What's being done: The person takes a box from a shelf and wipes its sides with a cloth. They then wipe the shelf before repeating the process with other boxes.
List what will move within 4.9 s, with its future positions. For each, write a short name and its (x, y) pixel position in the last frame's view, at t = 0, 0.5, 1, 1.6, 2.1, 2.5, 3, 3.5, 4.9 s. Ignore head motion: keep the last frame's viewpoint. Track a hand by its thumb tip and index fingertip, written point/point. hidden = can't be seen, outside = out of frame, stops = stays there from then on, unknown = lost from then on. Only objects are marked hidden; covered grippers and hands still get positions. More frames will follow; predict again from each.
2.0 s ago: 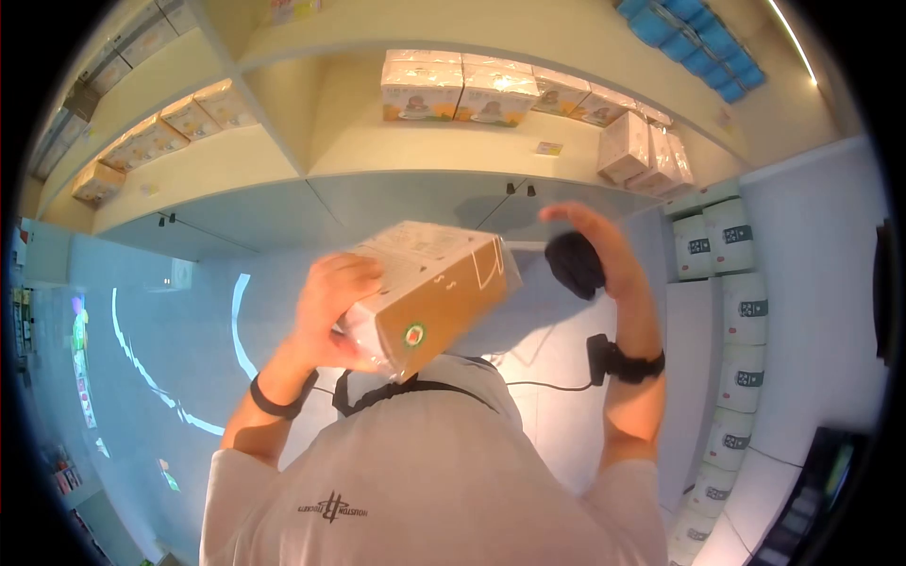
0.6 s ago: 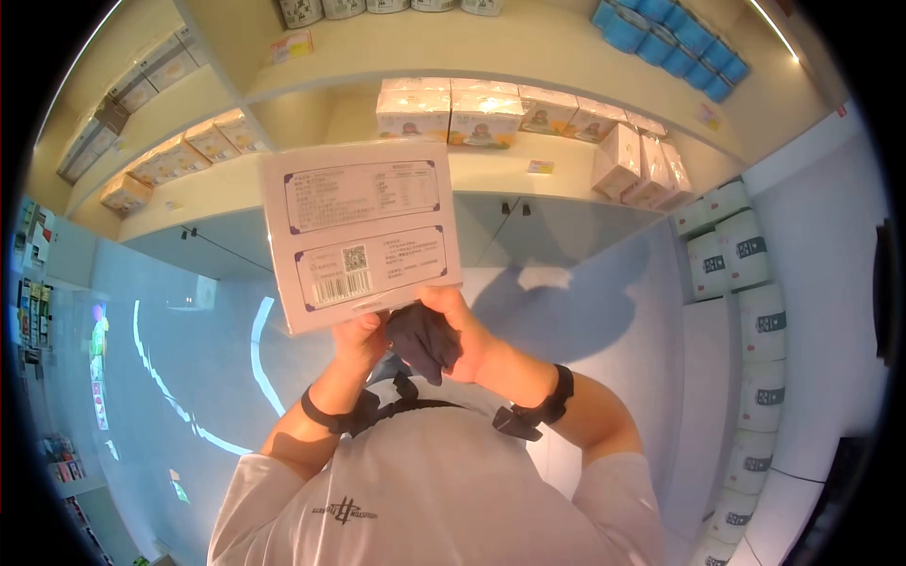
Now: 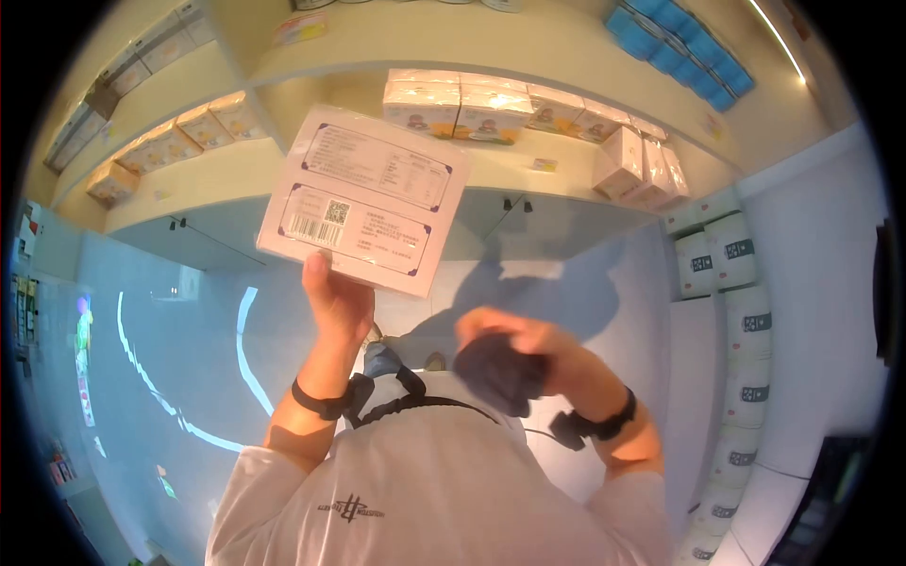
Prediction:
dark cleaning cloth: (500, 372) (481, 249) (434, 304) (405, 301) (388, 272) (441, 200) (539, 202) (475, 215) (476, 282)
plastic-wrapped white and orange box: (365, 201) (396, 229) (399, 234) (413, 227) (418, 235) (411, 251) (390, 258) (414, 305) (421, 302)
left hand: (311, 250)/(332, 205) (343, 263)/(358, 222) (344, 268)/(361, 226) (374, 275)/(370, 225) (399, 285)/(376, 230) (402, 289)/(375, 234) (313, 275)/(356, 232) (349, 271)/(397, 256) (365, 261)/(414, 257)
right hand: (505, 332)/(472, 335) (478, 275)/(470, 245) (451, 313)/(436, 297) (427, 301)/(411, 285) (402, 279)/(387, 256) (433, 219)/(420, 193) (542, 182)/(552, 152) (474, 219)/(474, 187) (485, 294)/(468, 262)

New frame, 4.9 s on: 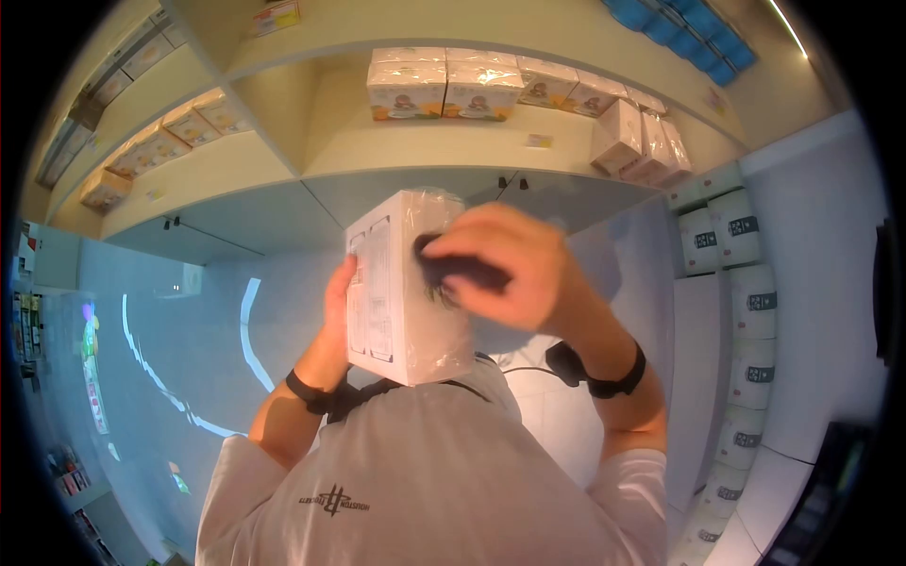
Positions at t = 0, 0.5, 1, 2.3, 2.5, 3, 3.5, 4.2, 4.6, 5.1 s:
dark cleaning cloth: (453, 267) (462, 279) (421, 308) (334, 144) (322, 149) (327, 146) (331, 143) (328, 111) (346, 113) (350, 82)
plastic-wrapped white and orange box: (408, 287) (399, 277) (407, 254) (273, 318) (270, 327) (268, 337) (273, 337) (266, 332) (268, 342) (267, 346)
left hand: (348, 249)/(400, 242) (343, 259)/(389, 250) (353, 246)/(403, 235) (237, 322)/(260, 309) (235, 327)/(258, 321) (234, 338)/(255, 343) (238, 338)/(257, 334) (236, 335)/(252, 331) (237, 343)/(253, 348) (238, 354)/(256, 355)
right hand: (464, 280)/(443, 247) (477, 287)/(450, 271) (421, 327)/(410, 317) (334, 149)/(332, 134) (328, 157)/(324, 137) (336, 81)/(334, 71) (336, 145)/(328, 135) (328, 113)/(330, 111) (325, 119)/(327, 116) (328, 83)/(331, 82)

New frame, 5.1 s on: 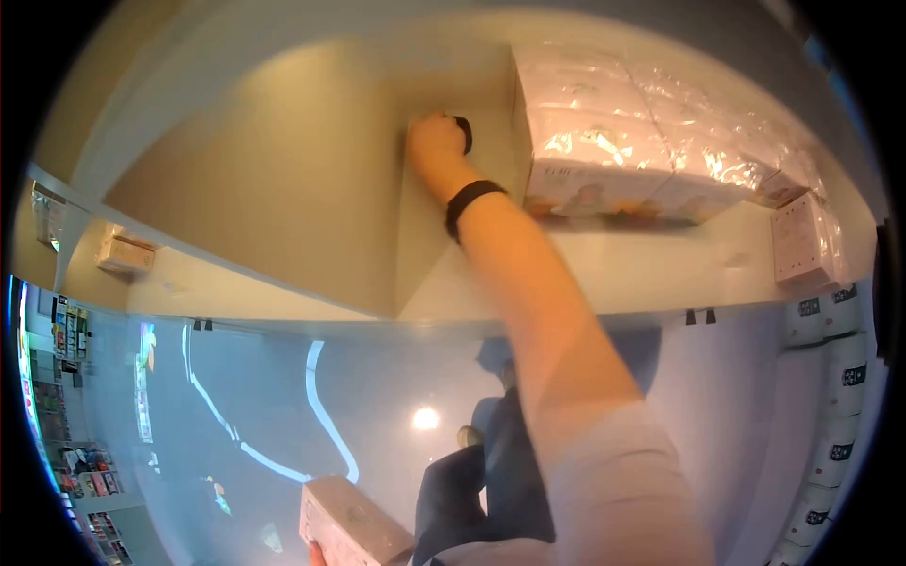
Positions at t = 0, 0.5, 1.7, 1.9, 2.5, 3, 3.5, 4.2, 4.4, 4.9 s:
dark cleaning cloth: (460, 134) (360, 97) (424, 126) (473, 143) (433, 238) (387, 283) (456, 226) (483, 231) (471, 196) (537, 289)
plastic-wrapped white and orange box: (351, 526) (345, 529) (351, 538) (346, 547) (335, 545) (338, 541) (338, 537) (331, 545) (342, 533) (335, 549)
left hand: (312, 543)/(335, 531) (304, 546)/(325, 536) (306, 553)/(334, 543) (303, 558)/(331, 548) (287, 550)/(307, 529) (278, 541)/(308, 517) (281, 538)/(309, 517) (278, 549)/(304, 531) (284, 537)/(312, 513) (286, 561)/(308, 540)
right hand: (424, 134)/(428, 131) (366, 59)/(369, 54) (432, 117)/(435, 113) (445, 157)/(444, 150) (438, 252)/(423, 236) (391, 285)/(392, 256) (460, 246)/(449, 224) (472, 252)/(468, 223) (449, 184)/(439, 159) (467, 197)/(464, 170)

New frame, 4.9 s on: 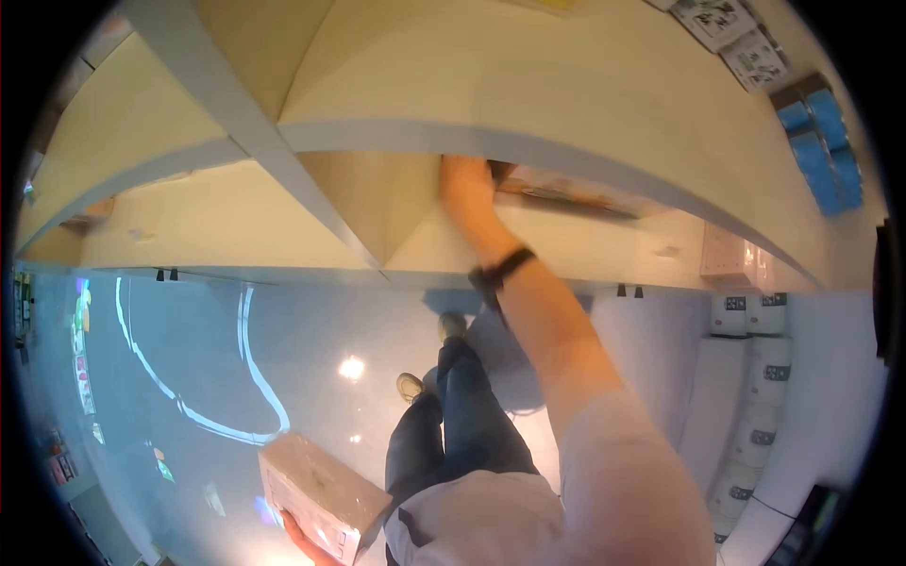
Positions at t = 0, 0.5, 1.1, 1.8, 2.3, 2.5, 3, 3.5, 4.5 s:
dark cleaning cloth: (509, 253) (556, 345) (669, 462) (719, 444) (660, 393) (638, 388) (655, 394) (653, 407) (629, 437)
plastic-wrapped white and orange box: (323, 494) (347, 492) (569, 529) (672, 486) (648, 414) (624, 376) (578, 202) (499, 87) (448, 83)
left hand: (282, 514)/(294, 489) (287, 503)/(317, 467) (592, 521)/(635, 496) (689, 474)/(660, 429) (646, 474)/(710, 374) (628, 431)/(684, 313) (538, 227)/(593, 129) (471, 70)/(468, 35) (461, 65)/(458, 42)
right hand: (451, 167)/(452, 143) (556, 344)/(560, 333) (671, 444)/(668, 421) (706, 473)/(710, 429) (639, 419)/(648, 359) (620, 403)/(626, 329) (644, 383)/(648, 358) (647, 394)/(649, 380) (628, 421)/(632, 414)

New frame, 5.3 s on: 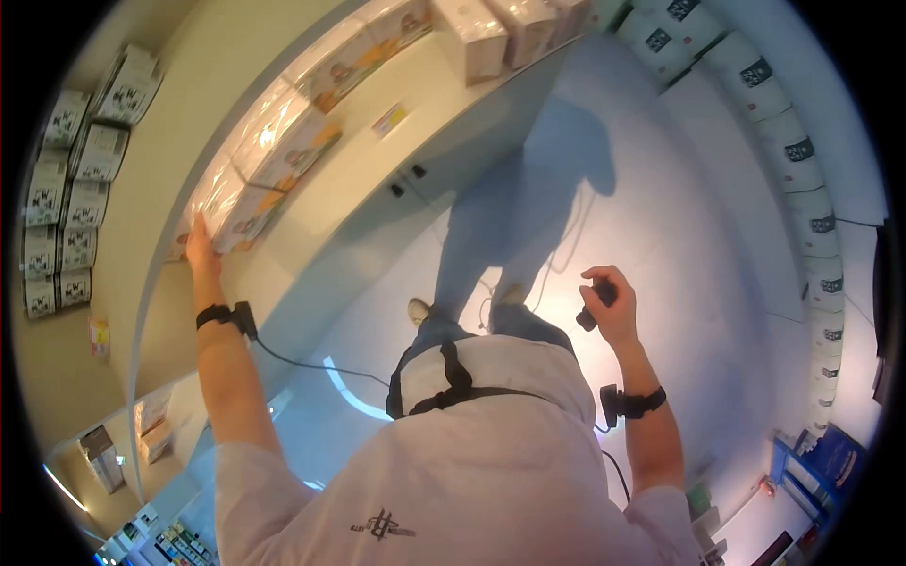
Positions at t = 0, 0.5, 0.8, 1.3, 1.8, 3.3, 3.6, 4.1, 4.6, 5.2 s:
dark cleaning cloth: (599, 300) (653, 235) (654, 178) (691, 162) (669, 126) (378, 242) (402, 239) (443, 297) (464, 343) (585, 228)
plastic-wrapped white and orange box: (471, 37) (471, 37) (471, 37) (463, 38) (485, 53) (171, 332) (185, 296) (189, 265) (196, 258) (201, 236)
left hand: (197, 209)/(205, 210) (237, 192)/(205, 205) (464, 35)/(431, 17) (473, 22)/outside (466, 43)/(409, 30) (188, 333)/(162, 309) (173, 297)/(153, 277) (178, 254)/(168, 231) (199, 238)/(180, 214) (318, 223)/(299, 200)
right hand: (582, 287)/(586, 278) (639, 220)/(643, 212) (639, 163)/(644, 155) (676, 149)/(679, 143) (652, 121)/(640, 108) (352, 253)/(336, 236) (374, 243)/(362, 225) (413, 285)/(412, 262) (442, 323)/(445, 304) (566, 211)/(565, 199)

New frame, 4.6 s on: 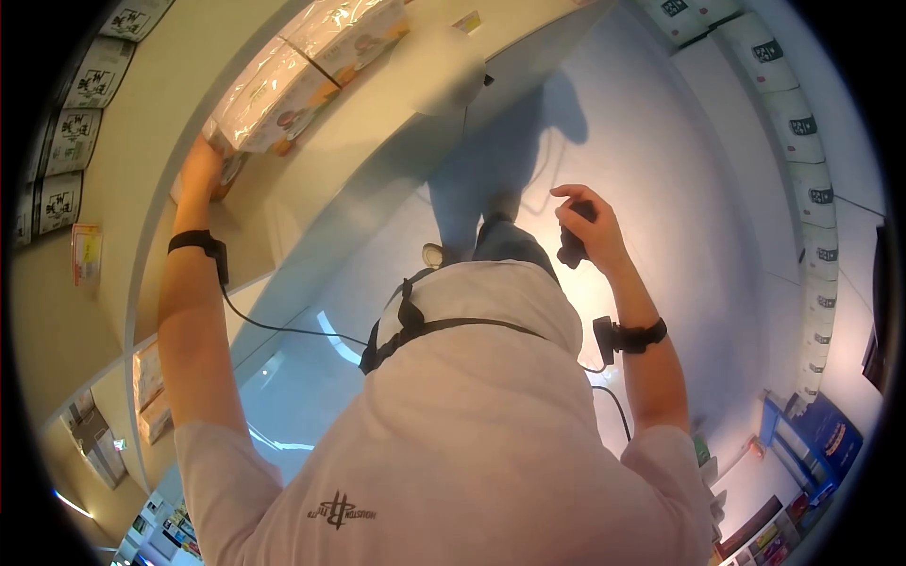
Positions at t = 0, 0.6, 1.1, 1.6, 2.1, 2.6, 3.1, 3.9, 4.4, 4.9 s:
dark cleaning cloth: (576, 232) (659, 143) (666, 38) (664, 47) (634, 61) (468, 146) (436, 149) (509, 139) (596, 100) (651, 14)
plastic-wrapped white and orange box: (219, 166) (273, 89) hidden hidden hidden hidden hidden hidden hidden hidden
plastic-wrapped white and orange box: hidden hidden outside outside (591, 22) (348, 137) (216, 192) (251, 167) (262, 180) (305, 77)
left hand: (220, 148)/(197, 123) (418, 97)/(389, 76) outside outside (592, 40)/outside (340, 180)/(287, 125) (228, 192)/(238, 164) (245, 172)/(231, 164) (240, 183)/(228, 182) (468, 87)/(429, 56)
right hand: (557, 209)/(553, 193) (645, 126)/(640, 117) (656, 18)/(652, 5) (653, 24)/(646, 16) (622, 46)/(586, 42) (427, 148)/(397, 130) (388, 156)/(372, 124) (467, 132)/(455, 103) (564, 82)/(551, 62) outside

